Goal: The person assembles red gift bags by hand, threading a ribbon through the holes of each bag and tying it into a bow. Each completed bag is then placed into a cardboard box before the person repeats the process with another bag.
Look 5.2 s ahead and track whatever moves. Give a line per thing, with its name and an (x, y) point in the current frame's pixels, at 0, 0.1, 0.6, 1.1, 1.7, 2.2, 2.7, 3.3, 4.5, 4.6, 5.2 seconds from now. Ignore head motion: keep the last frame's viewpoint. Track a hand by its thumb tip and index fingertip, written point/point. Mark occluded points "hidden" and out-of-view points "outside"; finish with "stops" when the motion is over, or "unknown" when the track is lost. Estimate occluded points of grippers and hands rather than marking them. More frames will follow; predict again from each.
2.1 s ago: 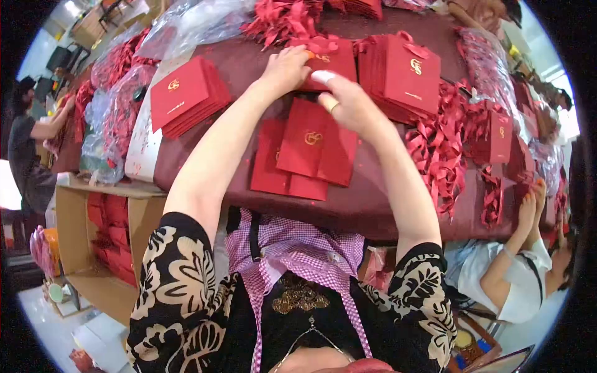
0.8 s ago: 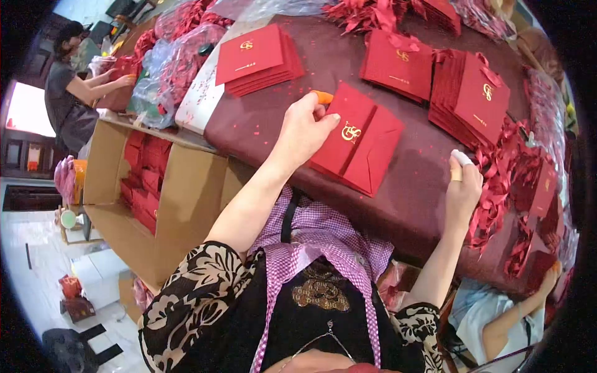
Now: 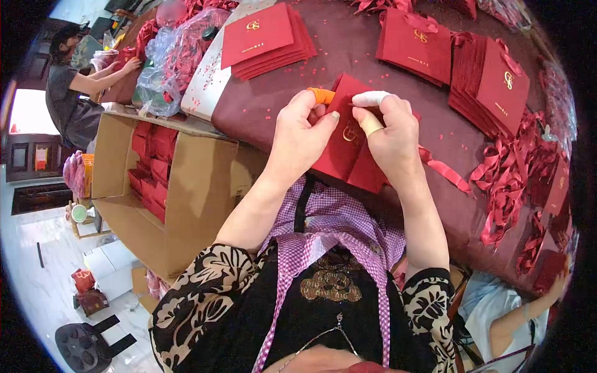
red paper gift bag with gold logo: (355, 138) (354, 137) (354, 146) (360, 159) (361, 175) (364, 183) (360, 193) (355, 205) (350, 134) (350, 133) (357, 138)
red satin ribbon: (438, 168) (438, 168) (439, 174) (402, 175) (394, 177) (400, 186) (402, 208) (342, 152) (382, 106) (380, 107) (387, 124)
left hand: (334, 117)/(330, 102) (334, 117)/(331, 102) (336, 121)/(336, 106) (346, 137)/(346, 122) (347, 147)/(347, 138) (361, 158)/(355, 148) (363, 163)/(353, 158) (309, 119)/(311, 117) (307, 122)/(304, 121) (305, 124)/(303, 120) (311, 128)/(310, 125)
right hand: (359, 110)/(361, 104) (359, 111)/(361, 104) (357, 114)/(360, 108) (368, 117)/(373, 103) (367, 130)/(369, 112) (375, 149)/(386, 129) (380, 154)/(383, 129) (383, 170)/(386, 166) (420, 161)/(401, 147) (419, 161)/(404, 148) (447, 170)/(446, 160)

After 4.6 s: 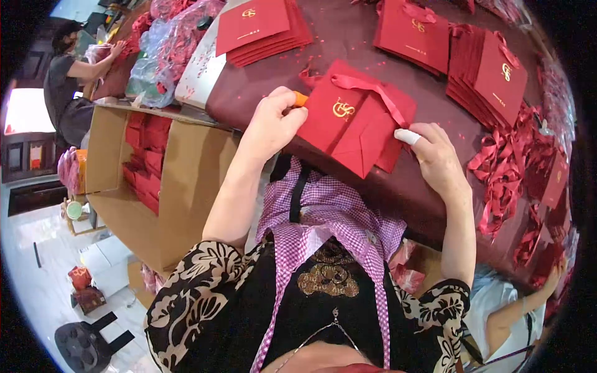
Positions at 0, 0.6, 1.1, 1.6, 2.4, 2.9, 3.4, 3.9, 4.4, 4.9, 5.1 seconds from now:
red paper gift bag with gold logo: (348, 118) (355, 124) (362, 117) (368, 111) (367, 110) (368, 108) (358, 133) (361, 148) (353, 195) (349, 222) (356, 200)
red satin ribbon: (378, 93) (387, 108) (385, 99) (382, 93) (381, 95) (383, 89) (369, 100) (378, 114) (359, 145) (350, 174) (338, 133)
left hand: (302, 109)/(300, 106) (309, 114)/(307, 110) (320, 116)/(318, 111) (328, 126)/(329, 117) (335, 134)/(337, 124) (337, 134)/(347, 120) (341, 146)/(336, 140) (342, 159)/(336, 153) (349, 181)/(349, 175) (338, 158)/(341, 157) (304, 99)/(311, 101)
right hand: (417, 148)/(402, 134) (448, 155)/(447, 145) (425, 140)/(431, 124) (358, 133)/(361, 125) (356, 136)/(363, 129) (366, 134)/(370, 131) (356, 153)/(367, 138) (358, 162)/(369, 153) (361, 181)/(364, 152) (363, 205)/(368, 197) (378, 188)/(384, 178)

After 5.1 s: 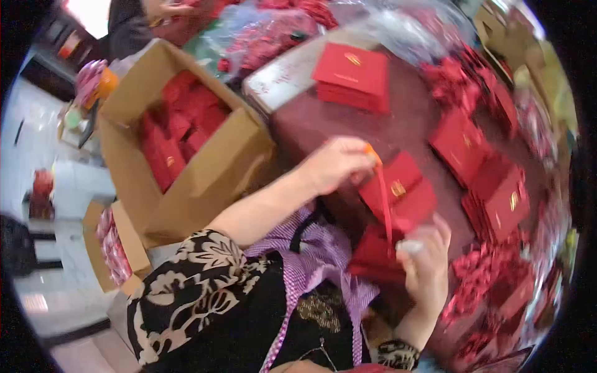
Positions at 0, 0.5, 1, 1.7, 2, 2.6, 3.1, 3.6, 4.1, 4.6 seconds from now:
red paper gift bag with gold logo: (378, 256) (411, 242) (413, 237) (408, 200) (405, 198) (403, 201) (402, 203) (389, 213) (388, 217) (385, 226)
red satin ribbon: (385, 200) (427, 210) hidden hidden hidden (361, 160) (360, 165) (356, 174) (355, 177) (362, 178)
red satin ribbon: hidden hidden hidden (477, 246) (465, 244) (458, 229) (458, 241) (459, 237) stops
left hand: (374, 162)/(376, 166) (387, 201)/(399, 194) (395, 194)/(405, 184) (393, 175)/(401, 167) (391, 180)/(399, 169) (397, 189)/(400, 178) (396, 191)/(404, 181) (397, 202)/(398, 195) (404, 205)/(403, 195) (400, 213)/(400, 207)
right hand: (397, 253)/(405, 248) (435, 224)/(436, 224) (446, 229)/(453, 219) (461, 246)/(467, 241) (430, 210)/(437, 204) (416, 190)/(424, 190) (417, 189)/(421, 186) (413, 194)/(418, 196) (418, 198)/(421, 198) (416, 206)/(419, 205)

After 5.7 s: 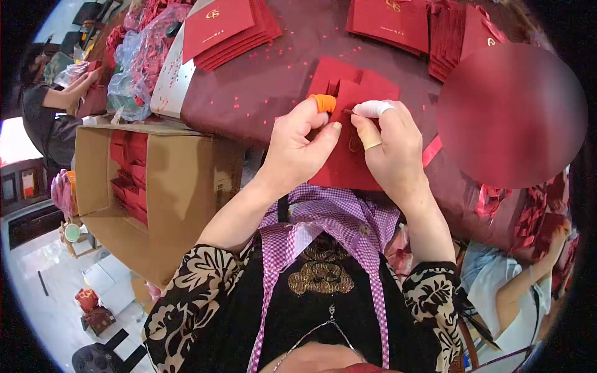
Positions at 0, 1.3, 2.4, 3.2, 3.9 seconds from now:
red paper gift bag with gold logo: (350, 140) (343, 162) (351, 156) (344, 138) (350, 121)
red satin ribbon: hidden (281, 113) (323, 94) (304, 80) (303, 76)
red satin ribbon: (431, 151) (353, 131) (390, 129) (396, 101) (363, 83)
left hand: (333, 126)/(331, 112) (337, 132)/(328, 129) (316, 138)/(310, 124) (301, 118)/(299, 117) (307, 114)/(312, 111)
right hand: (358, 119)/(366, 113) (354, 136)/(367, 124) (374, 101)/(369, 95) (443, 133)/(443, 121) (377, 158)/(380, 144)

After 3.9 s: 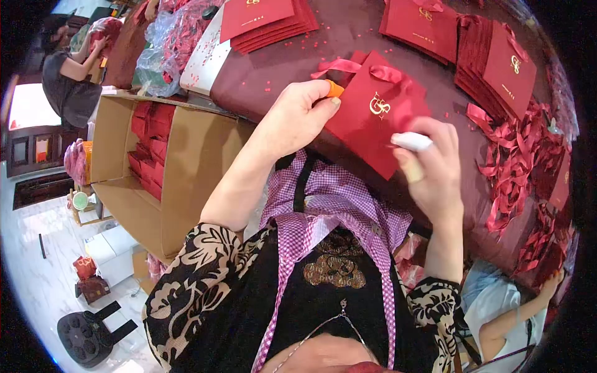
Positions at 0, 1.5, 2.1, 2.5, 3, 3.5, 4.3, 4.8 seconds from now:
red paper gift bag with gold logo: (378, 114) (373, 108) (379, 108) (376, 104) (372, 93) (368, 99) stops
red satin ribbon: (338, 66) (334, 80) (340, 79) (338, 75) (330, 57) (329, 67) stops
red satin ribbon: (394, 79) (388, 82) (395, 81) (393, 76) (383, 74) (380, 84) (376, 83) (375, 74)
left hand: (338, 102)/(342, 101) (349, 126)/(345, 121) (362, 127)/(356, 122) (362, 121)/(359, 115) (329, 96)/(341, 86) (332, 108)/(342, 96) (332, 109)/(339, 97) (338, 112)/(344, 101)
right hand: (399, 152)/(404, 138) (371, 126)/(375, 127) (377, 127)/(386, 130) (376, 126)/(378, 127) (383, 129)/(387, 122) (364, 136)/(369, 132) (360, 130)/(364, 130) (356, 122)/(363, 125)

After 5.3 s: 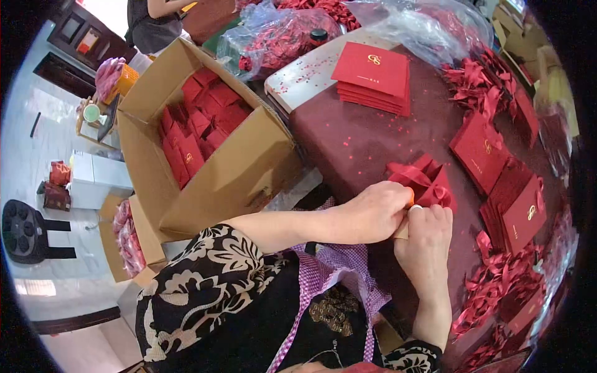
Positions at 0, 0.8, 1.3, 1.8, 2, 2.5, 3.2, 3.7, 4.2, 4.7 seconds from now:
red paper gift bag with gold logo: (424, 198) (419, 222) (407, 246) (397, 264) (409, 262) (412, 248) (411, 248) (532, 125) (482, 149) (485, 154)
red satin ribbon: (407, 173) (408, 185) (406, 195) hidden hidden hidden (436, 198) hidden hidden hidden
red satin ribbon: (438, 193) (440, 207) (430, 198) (401, 231) (399, 196) (426, 205) (428, 215) (535, 108) (490, 136) (495, 133)
left hand: (403, 212)/(401, 208) (401, 234)/(401, 228) (403, 240)/(403, 232) (397, 217)/(399, 213) (386, 162)/(392, 164) (416, 216)/(423, 191) (417, 177)/(423, 165) (461, 111)/(460, 97) (467, 147)/(473, 141) (466, 142)/(467, 133)
right hand: (411, 219)/(413, 223) (410, 237)/(419, 240) (410, 246)/(432, 215) (404, 249)/(416, 244) (418, 242)/(425, 242) (434, 211)/(436, 210) (422, 289)/(422, 263) (529, 159)/(533, 135) (479, 179)/(479, 152) (490, 221)/(496, 206)

